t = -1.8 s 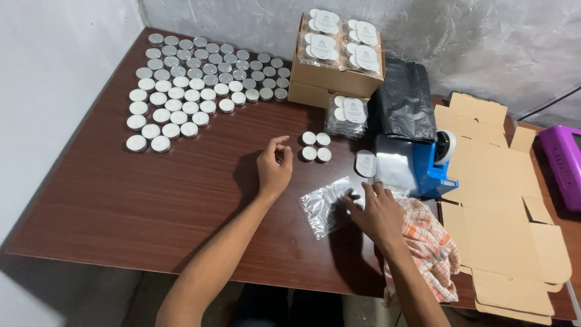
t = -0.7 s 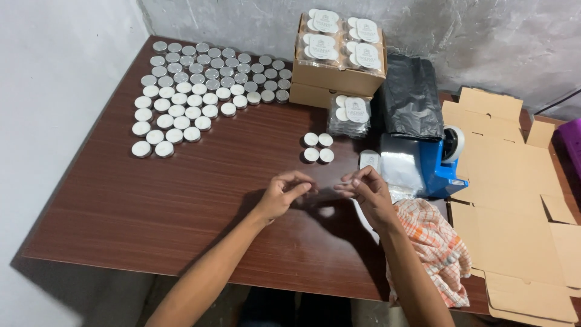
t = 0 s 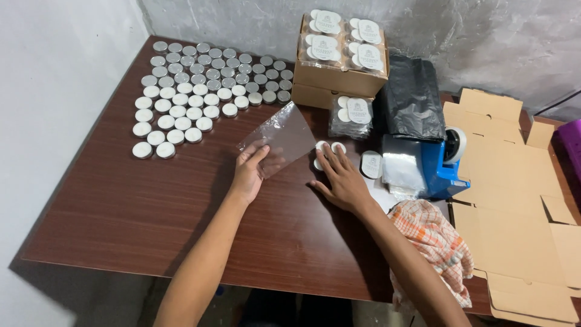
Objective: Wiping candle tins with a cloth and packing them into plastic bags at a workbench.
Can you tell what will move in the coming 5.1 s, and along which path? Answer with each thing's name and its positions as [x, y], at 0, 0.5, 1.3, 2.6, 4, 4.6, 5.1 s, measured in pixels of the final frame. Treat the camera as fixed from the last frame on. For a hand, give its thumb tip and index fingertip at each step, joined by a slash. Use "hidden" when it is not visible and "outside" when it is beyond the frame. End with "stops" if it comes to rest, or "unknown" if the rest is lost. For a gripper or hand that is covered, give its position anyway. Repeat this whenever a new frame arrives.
clear plastic bag: [278, 140] [306, 161] [315, 157] [324, 173] [333, 177] [308, 146] [329, 171]
white tealight candle: [346, 176] [359, 190] [359, 187] [369, 167] [325, 189] [300, 163] [315, 183]
white tealight candle: [319, 163] [341, 192] [341, 192] [341, 192] [341, 192] [340, 191] [370, 168]
white tealight candle: [321, 146] [346, 175] stops
white tealight candle: [338, 148] [346, 158] [360, 173] stops
left hand: [268, 147]/[268, 143] [297, 163]/[300, 157] [307, 157]/[307, 159] [316, 175]/[315, 170] [322, 173]/[329, 175] [295, 151]/[302, 142] [309, 167]/[320, 166]
right hand: [310, 182]/[315, 150] [350, 181]/[352, 170] [362, 162]/[362, 158] [362, 177]/[368, 156] [366, 178]/[364, 163] [335, 202]/[349, 187] [362, 178]/[371, 159]

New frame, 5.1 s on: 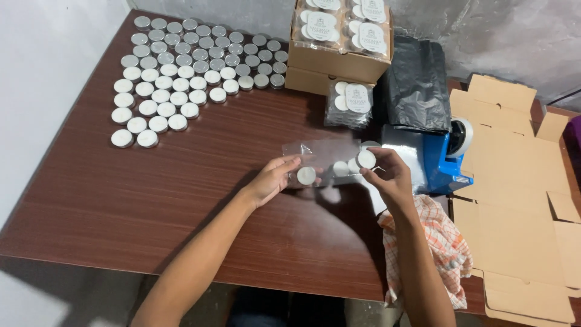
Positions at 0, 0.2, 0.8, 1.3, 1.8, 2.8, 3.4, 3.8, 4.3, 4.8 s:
clear plastic bag: [321, 163] [323, 164] [331, 178] [322, 162] [318, 159] [332, 180] [317, 153] [323, 164] [329, 173] [329, 176]
white tealight candle: [306, 175] [308, 176] [311, 188] [307, 180] [306, 177] [311, 191] [301, 172] [303, 180] [308, 185] [310, 189]
white tealight candle: [366, 160] [359, 164] [332, 184] [307, 160] [300, 159] [313, 173] [297, 153] [301, 162] [309, 168] [311, 171]
white tealight candle: [340, 169] [340, 169] [340, 169] [340, 169] [341, 168] [340, 185] [318, 168] [321, 178] [326, 185] [329, 189]
white tealight candle: [354, 166] [354, 166] [354, 166] [354, 166] [354, 166] [354, 166] [354, 166] [369, 158] [360, 167] [337, 173]
left hand: [300, 159]/[312, 157] [300, 158]/[312, 157] [310, 172]/[321, 171] [308, 166]/[318, 156] [308, 164]/[316, 152] [314, 182]/[321, 170] [303, 158]/[309, 149] [306, 167]/[312, 159] [313, 180]/[318, 168] [314, 183]/[319, 170]
right hand: [357, 171]/[367, 150] [354, 177]/[360, 152] [344, 193]/[343, 192] [384, 161]/[376, 157] [342, 178]/[349, 160] [348, 193]/[341, 172] [360, 176]/[365, 152] [361, 169]/[371, 151] [354, 180]/[359, 154] [350, 183]/[348, 162]

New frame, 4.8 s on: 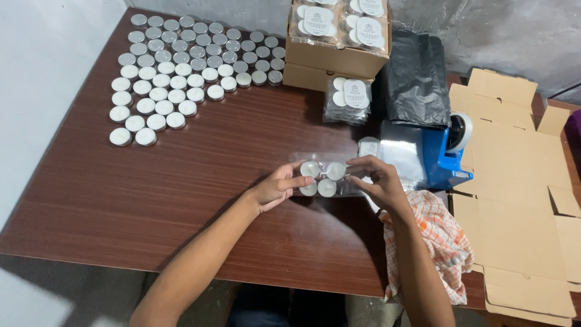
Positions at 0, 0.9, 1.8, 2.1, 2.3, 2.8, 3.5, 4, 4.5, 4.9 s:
clear plastic bag: [327, 174] [323, 163] [335, 172] [334, 173] [331, 176] [322, 165] [320, 165] [321, 166] stops
white tealight candle: [308, 187] [311, 182] [323, 192] [323, 192] [318, 196] [311, 184] [308, 183] [307, 183] [310, 187] [311, 187]
white tealight candle: [310, 169] [301, 170] [327, 178] [326, 180] [321, 181] [313, 169] [310, 169] [311, 170] [314, 174] [315, 175]
white tealight candle: [327, 187] [328, 176] [344, 193] [343, 194] [339, 198] [331, 186] [327, 185] [324, 185] [328, 189] [328, 188]
white tealight candle: [335, 171] [319, 162] [346, 180] [345, 180] [341, 183] [332, 170] [329, 171] [329, 172] [332, 175] [333, 177]
white printed label card: [369, 148] [369, 148] [369, 148] [369, 148] [369, 148] [369, 150] [370, 148] [361, 149] [351, 129] [341, 153]
left hand: [312, 181]/[317, 168] [311, 166]/[315, 158] [317, 173]/[321, 163] [320, 172]/[327, 169] [315, 169]/[324, 159] [302, 159]/[313, 147] [301, 158]/[315, 153] [303, 161]/[316, 156] [311, 162]/[324, 160] [311, 162]/[325, 161]
right hand: [348, 180]/[346, 159] [337, 182]/[340, 164] [349, 162]/[347, 164] [350, 162]/[347, 162] [355, 164]/[344, 161] [367, 164]/[367, 135] [367, 163]/[368, 132] [361, 153]/[363, 137] [361, 124]/[356, 107] [347, 145]/[342, 130]

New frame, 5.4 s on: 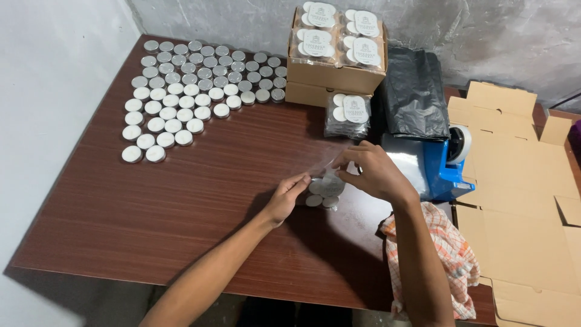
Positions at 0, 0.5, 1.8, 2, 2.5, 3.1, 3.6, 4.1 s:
left hand: [312, 175]/[325, 170] [313, 175]/[325, 170] [310, 171]/[321, 168] [310, 174]/[310, 168] [309, 174]/[308, 172] [308, 180]/[305, 186] [318, 191]/[318, 175] [315, 185]/[314, 175]
right hand: [338, 174]/[336, 169] [335, 179]/[330, 178] [341, 175]/[338, 171] [346, 176]/[344, 168] [352, 174]/[349, 174] [353, 179]/[343, 177] [339, 187]/[342, 178] [339, 190]/[340, 178]

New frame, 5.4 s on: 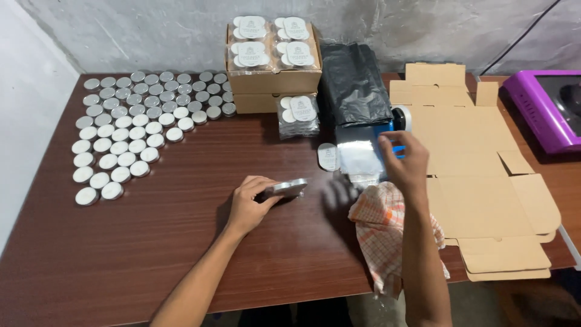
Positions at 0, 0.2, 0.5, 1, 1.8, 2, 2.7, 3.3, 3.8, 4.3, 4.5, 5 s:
clear plastic bag: [287, 188] [287, 190] [287, 192] [285, 191] [297, 203] [301, 211] [294, 209] [258, 170] [256, 137] [263, 125] stops
white printed label card: hidden hidden hidden hidden hidden hidden hidden [262, 168] [260, 135] [268, 122] stops
piece of clear tape: hidden hidden [414, 152] [418, 163] [356, 182] [313, 193] [301, 197] hidden hidden hidden hidden hidden
orange and white checkered cloth: [390, 233] [390, 233] [390, 233] [390, 233] [390, 233] [390, 233] [390, 233] [390, 233] [390, 233] [390, 233] [390, 233] [378, 240]
left hand: [280, 197]/[280, 185] [279, 199]/[282, 186] [281, 199]/[282, 188] [278, 201]/[280, 190] [279, 208]/[289, 204] [291, 218]/[296, 214] [289, 224]/[291, 218] [252, 174]/[246, 170] [249, 138]/[236, 139] [255, 123]/[238, 121] [248, 142]/[236, 136] [217, 185]/[212, 181]
right hand: [380, 139]/[382, 135] [414, 148]/[420, 148] [414, 149]/[414, 153] [418, 166]/[416, 171] [361, 193]/[357, 193] [314, 207]/[312, 206] [300, 208]/[306, 198] [294, 190]/[303, 168] [292, 195]/[294, 184] [293, 199]/[293, 188] [298, 197]/[298, 187] [370, 219]/[378, 215]

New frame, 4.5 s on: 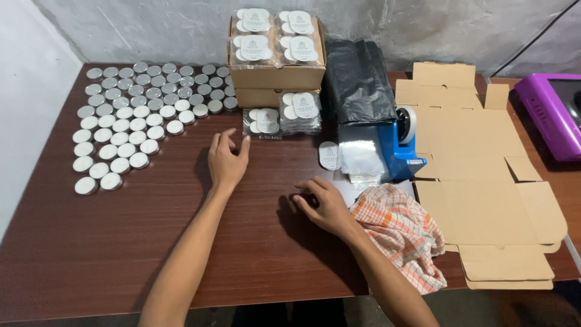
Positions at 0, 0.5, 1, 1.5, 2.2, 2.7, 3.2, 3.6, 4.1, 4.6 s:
orange and white checkered cloth: [399, 232] [378, 241] [357, 247] [362, 237] [361, 233] [357, 231] [351, 230] [357, 230] [363, 230] [362, 231]
white tealight candle: [138, 160] [138, 160] [141, 159] [146, 158] [176, 170] [245, 176] [259, 178] [273, 181] [280, 180] [279, 182]
left hand: [246, 139]/[234, 132] [213, 181]/[208, 177] [147, 165]/[131, 164] [149, 166]/[130, 162] [181, 174]/[164, 169] [246, 185]/[235, 169] [253, 185]/[245, 167] [271, 190]/[265, 170] [280, 190]/[272, 169] [278, 191]/[273, 173]
right hand: [295, 197]/[295, 187] [367, 222]/[375, 218] [306, 213]/[303, 218] [286, 193]/[277, 188] [296, 187]/[287, 178] [262, 210]/[276, 205] [275, 180]/[270, 178] [281, 177]/[269, 173] [288, 178]/[281, 169] [290, 185]/[291, 182]

